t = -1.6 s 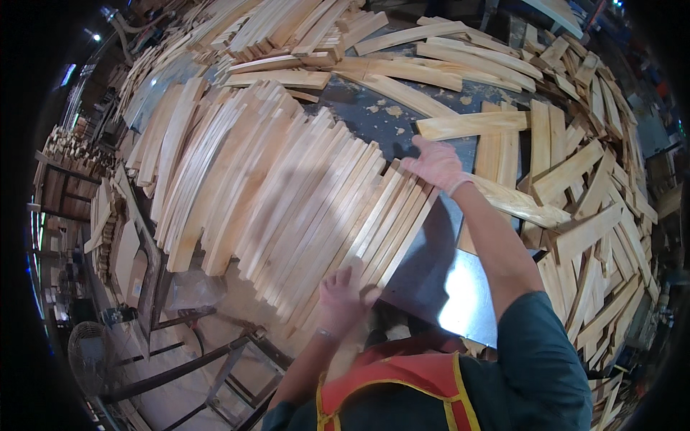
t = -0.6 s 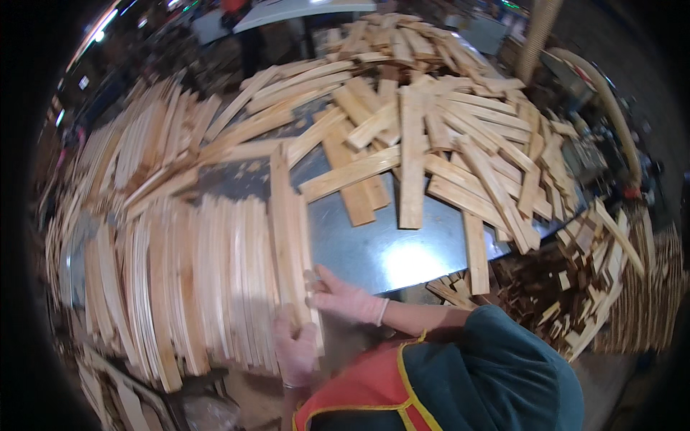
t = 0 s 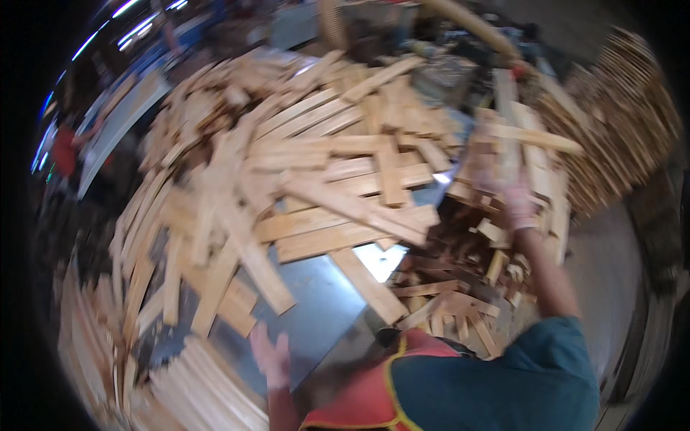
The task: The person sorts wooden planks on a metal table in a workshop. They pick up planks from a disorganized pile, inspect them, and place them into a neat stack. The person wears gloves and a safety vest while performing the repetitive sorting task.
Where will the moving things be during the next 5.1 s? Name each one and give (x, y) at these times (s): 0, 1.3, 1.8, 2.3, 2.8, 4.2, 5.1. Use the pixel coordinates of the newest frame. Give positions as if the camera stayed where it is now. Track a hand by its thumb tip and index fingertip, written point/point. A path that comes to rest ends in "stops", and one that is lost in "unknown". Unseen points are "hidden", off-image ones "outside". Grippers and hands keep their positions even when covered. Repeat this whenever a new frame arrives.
glossy pale wooden plank: (216, 286) (253, 299) (338, 271) (405, 205) (549, 135) hidden hidden
light wooden plank: (172, 275) (172, 275) (172, 275) (172, 275) (172, 275) (172, 275) (197, 331)
left hand: (286, 336)/(263, 324) (302, 423)/(281, 420) (295, 411)/(267, 400) (243, 328)/(218, 324) (249, 314)/(221, 312) (294, 405)/(262, 404) (215, 384)/(223, 376)
right hand: (496, 181)/(504, 170) (265, 270)/(253, 271) (364, 307)/(359, 276) (425, 265)/(431, 232) (537, 139)/(541, 126) (256, 368)/(258, 356) (289, 297)/(281, 283)

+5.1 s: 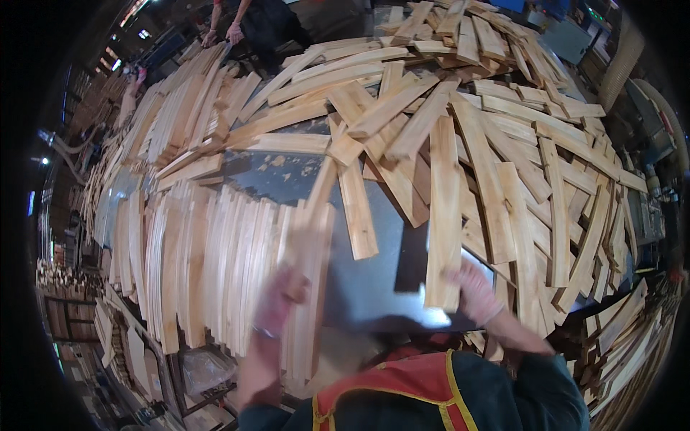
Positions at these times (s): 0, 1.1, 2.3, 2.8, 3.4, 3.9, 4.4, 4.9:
tan wooden plank: (354, 194) (347, 215) hidden hidden hidden hidden hidden hidden
broad light wooden plank: (443, 210) (324, 285) (330, 266) hidden hidden hidden hidden hidden
long pale wooden plank: (520, 237) (520, 237) (521, 246) (406, 251) (355, 284) (345, 298) (349, 295) (210, 286)
long knotty wooden plank: (485, 178) (485, 178) (485, 178) (485, 178) (425, 266) (369, 291) (369, 269) (343, 291)
left hand: (288, 270)/(300, 268) (347, 363)/(340, 346) (336, 333)/(326, 313) (416, 303)/(403, 276) (375, 335)/(367, 308) (362, 338)/(346, 318) (368, 337)/(351, 317) (246, 333)/(233, 316)
right hand: (442, 275)/(440, 252) (349, 252)/(347, 230) (513, 293)/(535, 274) (423, 309)/(423, 282) (416, 305)/(427, 271) (372, 323)/(384, 314) (387, 319)/(387, 315) (364, 316)/(359, 297)

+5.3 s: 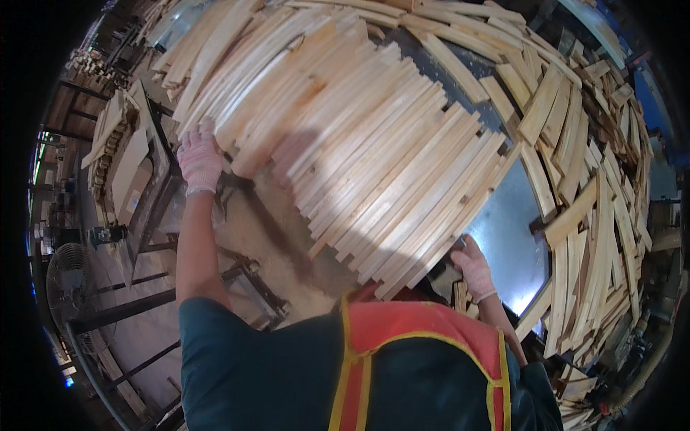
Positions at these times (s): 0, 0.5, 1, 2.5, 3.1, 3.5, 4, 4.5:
long knotty wooden plank: (458, 221) (456, 224) (486, 207) hidden hidden hidden hidden hidden
bundle of pale wooden planks: (415, 205) (419, 205) (441, 211) (347, 120) hidden hidden hidden hidden
yellowish knotty wooden plank: (539, 105) (539, 105) (539, 105) (539, 105) (550, 98) (508, 160) stops
golden wooden plank: (571, 212) (571, 212) (571, 212) (571, 212) (571, 212) (578, 213) (532, 217) (432, 157)
left hand: (218, 149)/(205, 119) (341, 252)/(347, 254) (437, 210)/(412, 202) (288, 115)/(294, 86) (431, 202)/(446, 167) (479, 183)/(464, 147) (452, 190)/(455, 179) (394, 218)/(393, 178)
right hand: (453, 254)/(457, 234) (458, 238)/(461, 223) (482, 215)/(483, 208) (367, 140)/(379, 132) (513, 130)/(532, 115) (559, 210)/(575, 207) (539, 211)/(543, 209) (414, 190)/(423, 183)

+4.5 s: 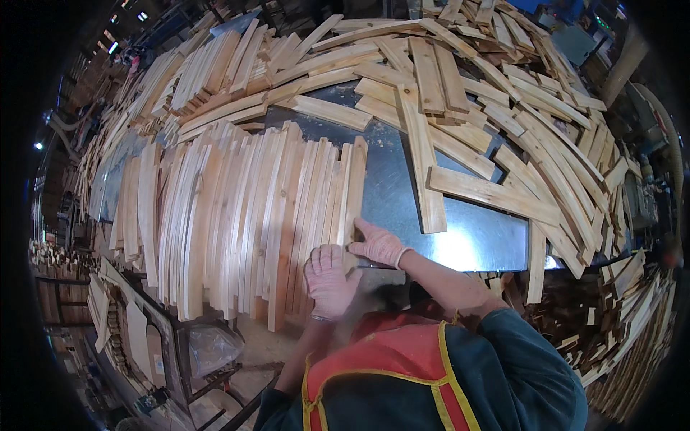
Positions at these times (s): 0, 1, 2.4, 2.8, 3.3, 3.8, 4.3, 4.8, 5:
yellowish knotty wooden plank: (420, 156) (417, 151) (377, 222) hidden hidden hidden hidden hidden hidden
broad knotty wooden plank: (544, 215) (544, 215) (547, 221) (471, 185) (380, 215) hidden hidden hidden hidden
light wooden plank: (493, 196) (493, 196) (493, 196) (513, 199) (522, 182) (413, 149) (401, 208) (381, 212) (383, 208)
pair of tan wooden planks: hidden (452, 86) (452, 86) (452, 86) (452, 86) (452, 86) (452, 86) (457, 89) (469, 121)
left hand: (357, 273)/(334, 244) (436, 227)/(417, 190) (445, 279)/(447, 244) (478, 227)/(476, 218) (376, 250)/(361, 223) (384, 279)/(363, 250) (398, 265)/(391, 249) (376, 268)/(367, 257) (378, 269)/(369, 258)
right hand: (355, 243)/(360, 231) (550, 204)/(560, 178) (532, 212)/(530, 195) (522, 166)/(522, 151) (531, 187)/(535, 170) (465, 205)/(461, 198) (466, 181)/(459, 178) (459, 97)/(452, 102) (486, 152)/(470, 150)

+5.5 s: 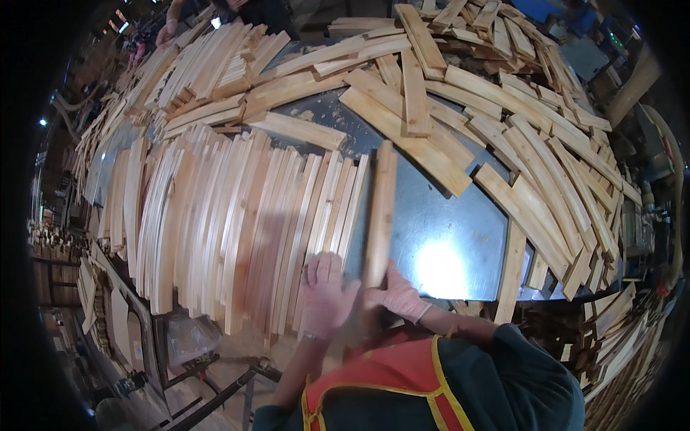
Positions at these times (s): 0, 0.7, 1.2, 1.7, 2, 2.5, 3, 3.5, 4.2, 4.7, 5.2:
pair of tan wooden planks: (378, 232) (364, 216) hidden hidden hidden hidden hidden hidden hidden hidden hidden
wide yellowish wooden planks: (408, 142) (400, 137) (390, 140) (371, 239) (365, 229) hidden hidden hidden hidden hidden hidden
pale wooden plank: hidden hidden hidden hidden (614, 171) (569, 139) (517, 111) (507, 160) hidden hidden hidden
yellowish wooden plank: (523, 219) (523, 219) (523, 219) (523, 219) (524, 221) (521, 214) (521, 214) (521, 214) (514, 255) (525, 221) (501, 220)
left hand: (357, 283)/(336, 256) (355, 277)/(344, 255) (358, 281)/(341, 253) (367, 268)/(354, 237) (363, 272)/(360, 244) (362, 270)/(365, 249) (365, 267)/(367, 247) (367, 270)/(368, 247) (371, 269)/(367, 247) (369, 278)/(374, 253) (369, 278)/(370, 250)
right hand: (372, 291)/(381, 266) (417, 143)/(426, 124) (418, 195)/(427, 164) (358, 327)/(362, 296) (485, 187)/(485, 178) (547, 139)/(556, 122) (537, 148)/(537, 134) (510, 171)/(502, 170) (482, 256)/(491, 229) (511, 203)/(515, 201) (494, 193)/(497, 189)

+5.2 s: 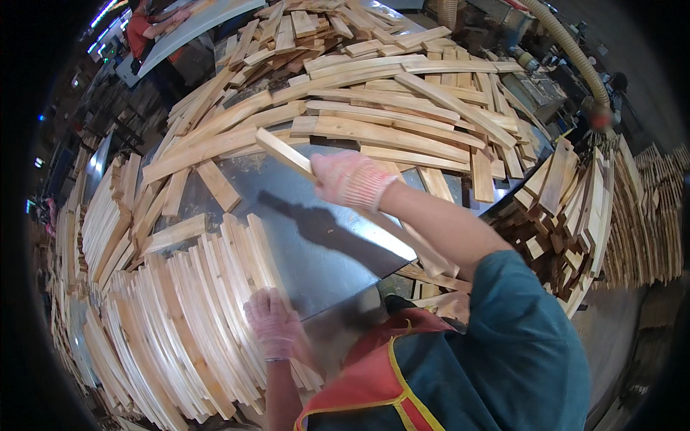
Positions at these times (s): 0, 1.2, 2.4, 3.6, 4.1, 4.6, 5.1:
yellowish wooden plank: (350, 194) (285, 269) hidden hidden hidden hidden hidden
small bunch of wooden planks: (394, 121) (393, 116) (272, 284) (214, 328) (257, 237) hidden hidden
long golden wooden plank: hidden hidden (391, 182) (391, 182) (391, 182) (391, 182) (345, 227)
left hand: (291, 313)/(273, 291) (294, 313)/(274, 291) (282, 319)/(310, 296) (229, 336)/(242, 317) (286, 300)/(279, 288) (331, 298)/(319, 286) (322, 310)/(304, 299)
right hand: (321, 179)/(327, 172) (420, 119)/(421, 118) (356, 320)/(347, 285) (333, 302)/(339, 284) (317, 332)/(315, 321) (352, 134)/(358, 109) (344, 237)/(349, 206)

